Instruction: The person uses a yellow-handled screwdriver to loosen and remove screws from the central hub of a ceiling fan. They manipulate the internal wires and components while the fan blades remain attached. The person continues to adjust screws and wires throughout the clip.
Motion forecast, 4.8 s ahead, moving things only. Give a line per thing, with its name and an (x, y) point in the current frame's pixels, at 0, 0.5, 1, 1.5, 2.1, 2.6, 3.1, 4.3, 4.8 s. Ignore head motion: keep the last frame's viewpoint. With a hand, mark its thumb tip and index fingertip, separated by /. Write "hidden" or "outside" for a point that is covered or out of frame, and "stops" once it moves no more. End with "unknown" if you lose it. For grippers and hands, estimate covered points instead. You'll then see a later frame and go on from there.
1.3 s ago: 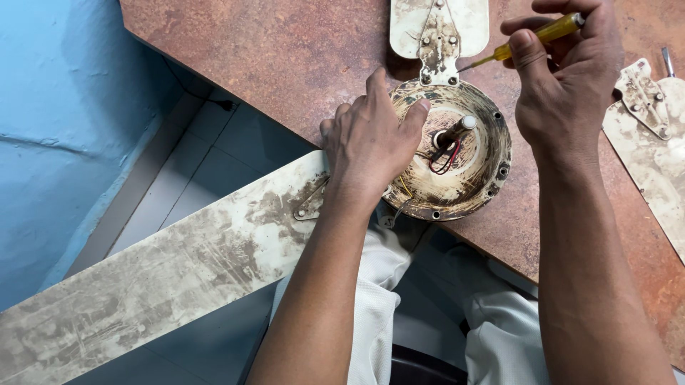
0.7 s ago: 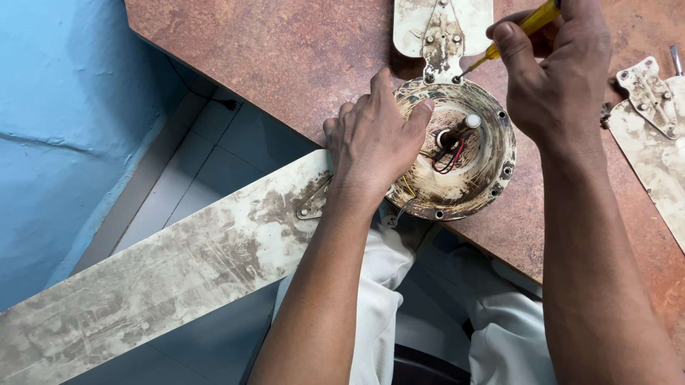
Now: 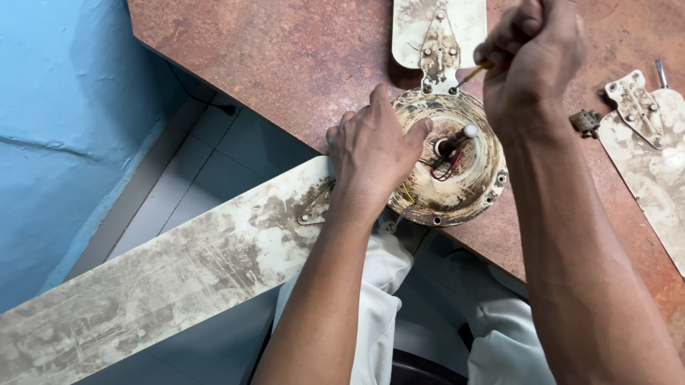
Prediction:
yellow-handled screwdriver: (492, 61) (482, 63) (483, 61) (488, 65) (481, 66) (488, 64) (480, 48) (494, 49) (490, 52)
right hand: outside/(535, 31) outside/(534, 28) outside/(539, 31) (544, 4)/(512, 50) (531, 11)/(516, 50) (546, 7)/(523, 43) outside/(498, 15) outside/(518, 28) outside/(511, 26)

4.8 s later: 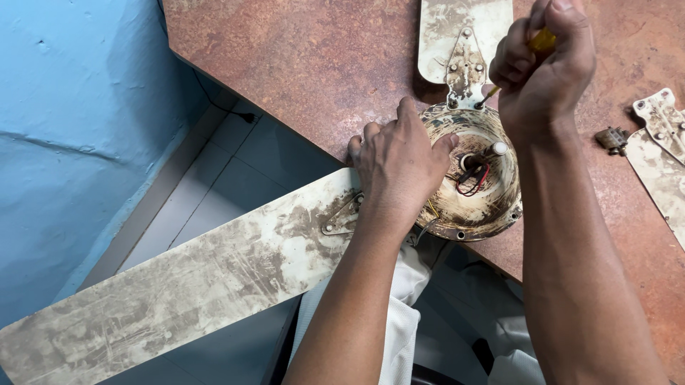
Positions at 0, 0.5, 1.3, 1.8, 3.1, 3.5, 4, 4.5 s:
right hand: (560, 11)/(538, 45) (585, 15)/(548, 58) (598, 6)/(553, 53) (578, 11)/(552, 31) (576, 27)/(556, 50) (583, 23)/(584, 22) (553, 43)/(574, 40) (538, 48)/(555, 46)

